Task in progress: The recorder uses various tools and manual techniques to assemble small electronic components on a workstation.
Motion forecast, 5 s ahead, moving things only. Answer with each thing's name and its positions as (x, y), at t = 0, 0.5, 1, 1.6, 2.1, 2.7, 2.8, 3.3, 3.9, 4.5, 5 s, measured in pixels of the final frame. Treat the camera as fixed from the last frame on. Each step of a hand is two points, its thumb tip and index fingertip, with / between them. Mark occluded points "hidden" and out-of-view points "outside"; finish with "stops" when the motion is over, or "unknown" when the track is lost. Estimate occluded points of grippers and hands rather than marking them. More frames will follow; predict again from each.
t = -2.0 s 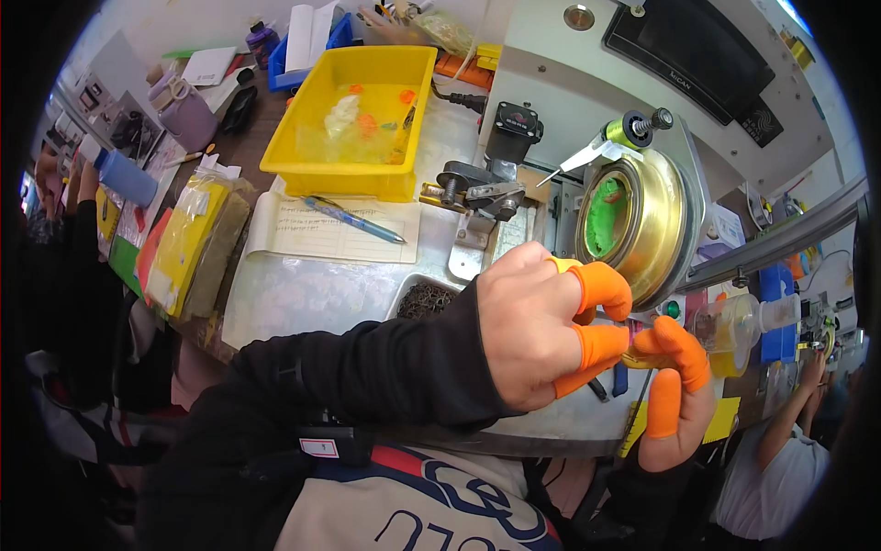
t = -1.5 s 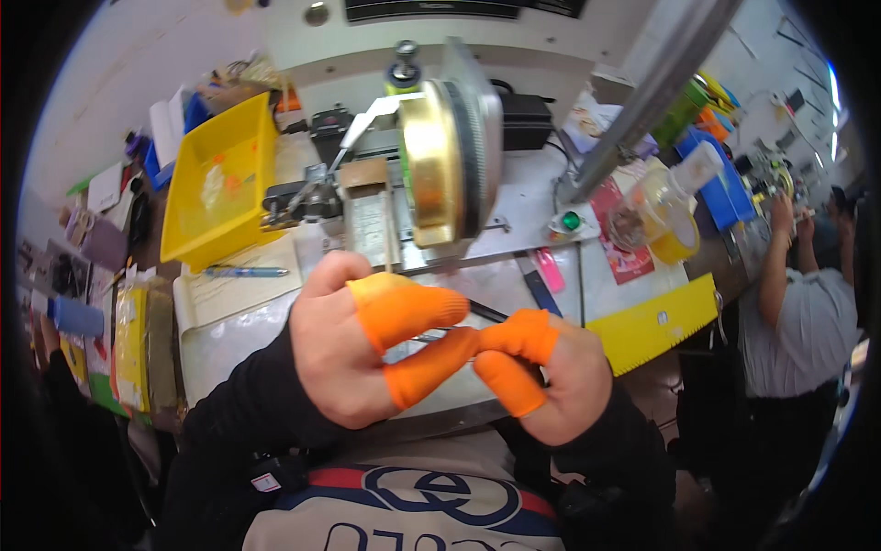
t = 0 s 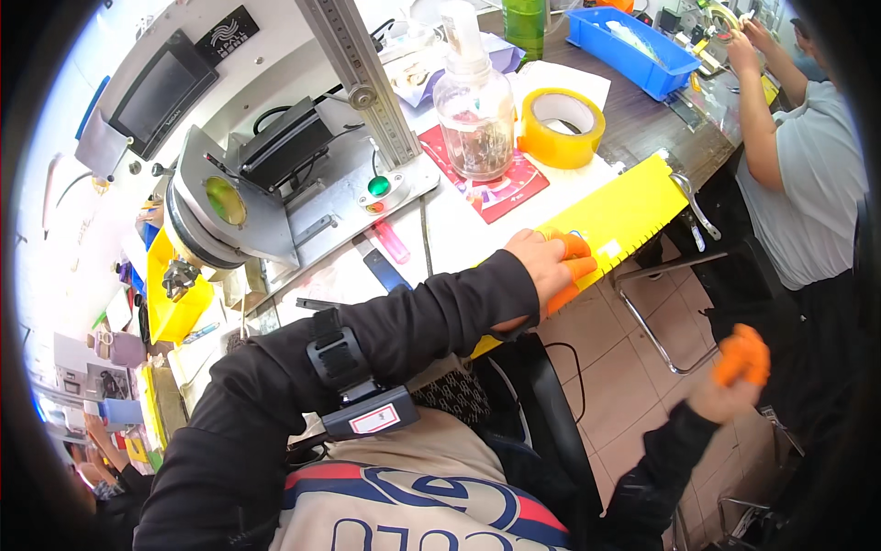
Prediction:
left hand: (568, 290)/(590, 262) (565, 297)/(596, 268) (546, 304)/(579, 271) (200, 331)/(191, 306) (218, 345)/(209, 326) (238, 347)/(231, 331) (242, 348)/(235, 331) (250, 349)/(243, 332) (250, 350)/(244, 332) (258, 353)/(251, 336) (244, 368)/(237, 346)
right hand: (739, 344)/(745, 335) (600, 296)/(606, 290) (606, 319)/(610, 307) (391, 329)/(358, 300) (318, 319)/(298, 301) (363, 337)/(335, 325) (361, 335)/(334, 323) (350, 331)/(332, 319) (345, 323)/(338, 320) (298, 351)/(281, 331) (260, 368)/(251, 337)

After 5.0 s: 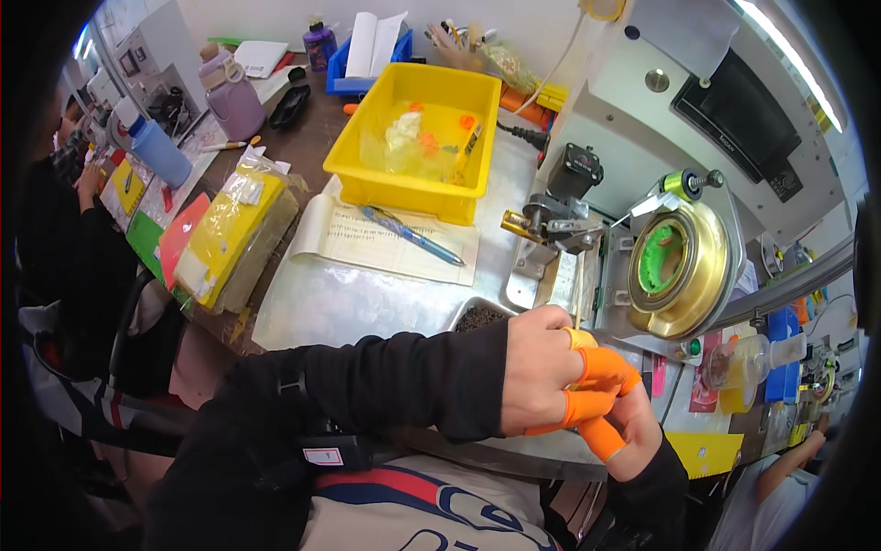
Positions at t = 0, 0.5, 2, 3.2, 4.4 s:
left hand: (570, 413)/(603, 400) (579, 372)/(611, 360) (617, 339)/(642, 326) (590, 241)/(603, 225) (580, 232)/(602, 219)
right hand: (578, 420)/(592, 385) (599, 376)/(628, 361) (514, 418)/(524, 399) (615, 248)/(607, 241) (597, 246)/(600, 240)

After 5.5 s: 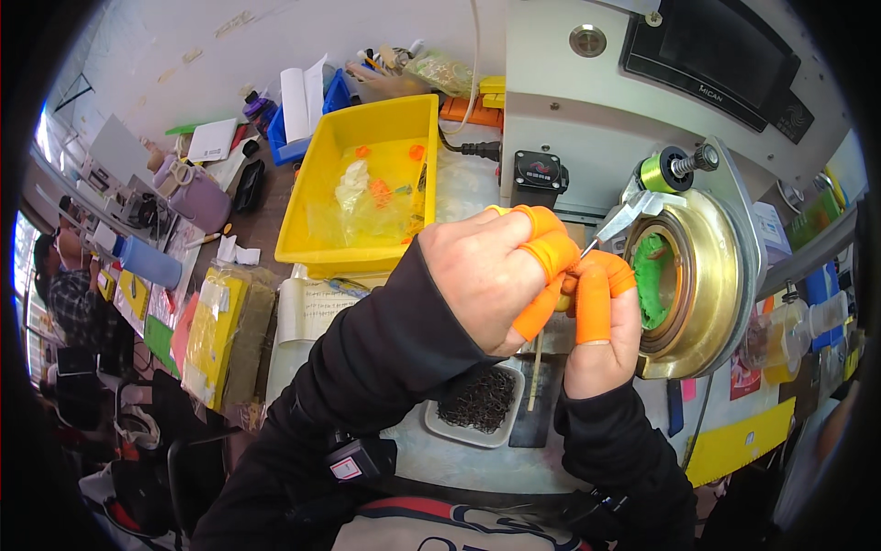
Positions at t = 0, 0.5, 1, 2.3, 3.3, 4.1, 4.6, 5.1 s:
left hand: (531, 271)/(560, 255) (533, 270)/(559, 253) (509, 267)/(529, 224) (566, 459)/(559, 438) (692, 484)/(717, 470) (704, 482)/(720, 479) (668, 452)/(715, 428) (436, 223)/(437, 185)
right hand: (585, 277)/(574, 263) (521, 310)/(570, 234) (505, 316)/(558, 242) (573, 533)/(579, 525) (701, 476)/(701, 471) (705, 487)/(716, 484) (818, 407)/(818, 395) unknown

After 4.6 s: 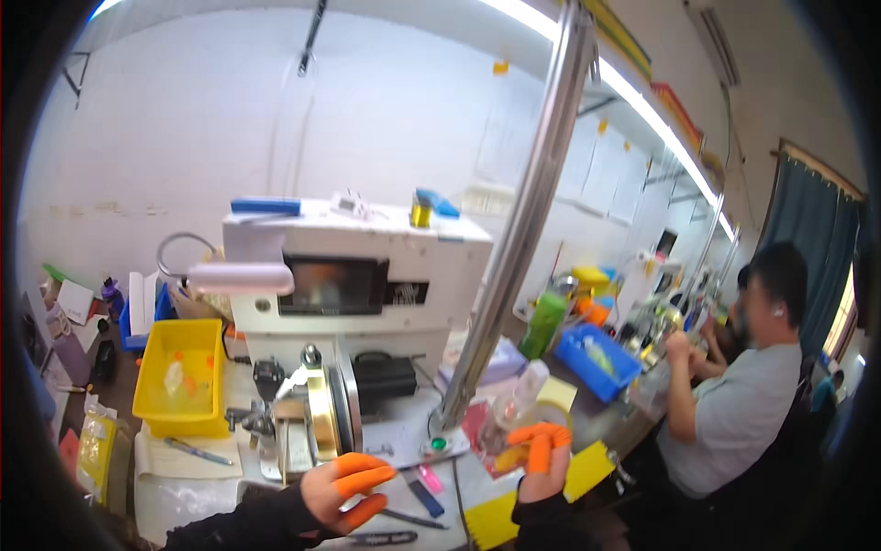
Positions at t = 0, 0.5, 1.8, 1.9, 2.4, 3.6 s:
left hand: (382, 501)/(392, 474) (216, 390)/(213, 372) (268, 422)/(275, 410) (272, 425)/(278, 411) (342, 501)/(356, 483) (457, 542)/(470, 541)
right hand: (538, 435)/(532, 430) (640, 66)/(638, 71) (490, 405)/(482, 403) (477, 410)/(471, 407) (480, 495)/(473, 481) (562, 543)/(571, 518)

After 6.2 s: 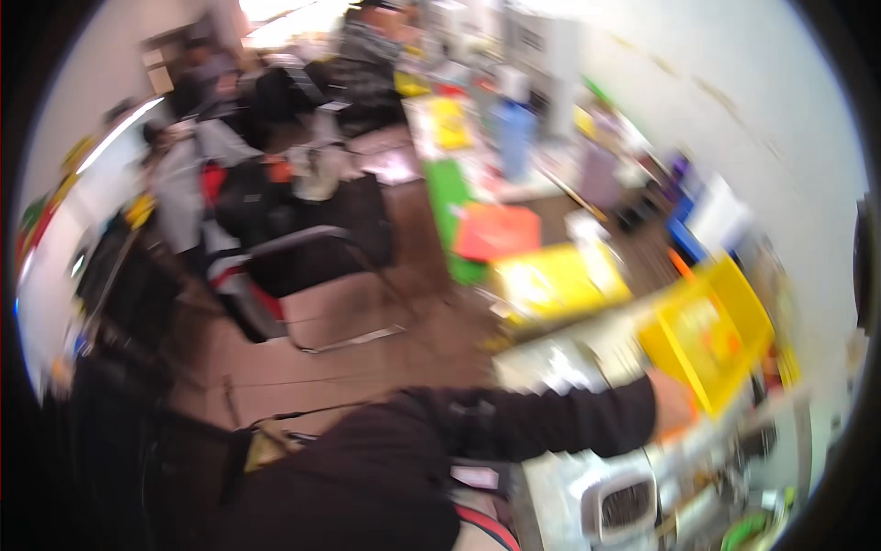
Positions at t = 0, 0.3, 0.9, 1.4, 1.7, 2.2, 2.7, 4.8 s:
left hand: (667, 431)/(664, 425) (655, 432)/(663, 426) (657, 417)/(679, 404) outside/(714, 528) (700, 516)/(714, 509) (710, 429)/(720, 425) (682, 457)/(695, 454) unknown

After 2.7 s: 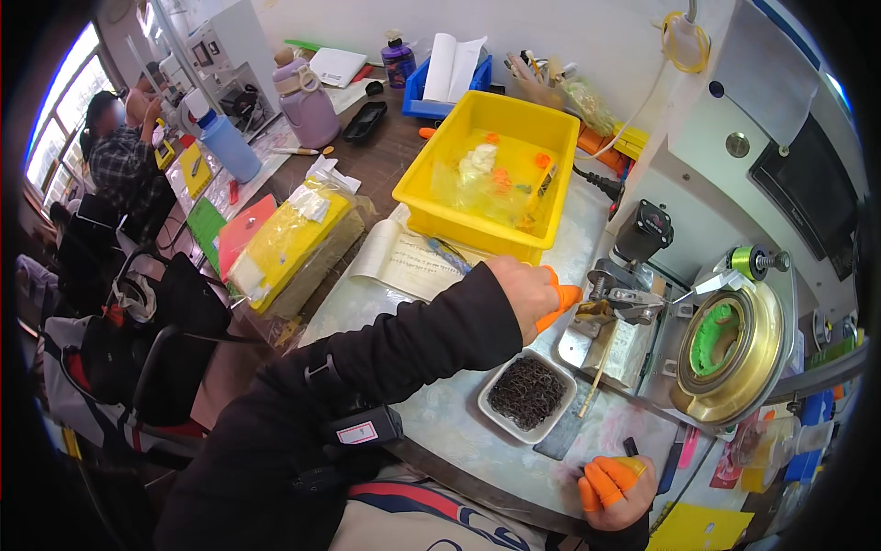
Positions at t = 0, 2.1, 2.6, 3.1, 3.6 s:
right hand: (583, 482)/(593, 470) (544, 424)/(544, 410) (546, 421)/(548, 406) (548, 418)/(550, 403) (573, 460)/(582, 444)

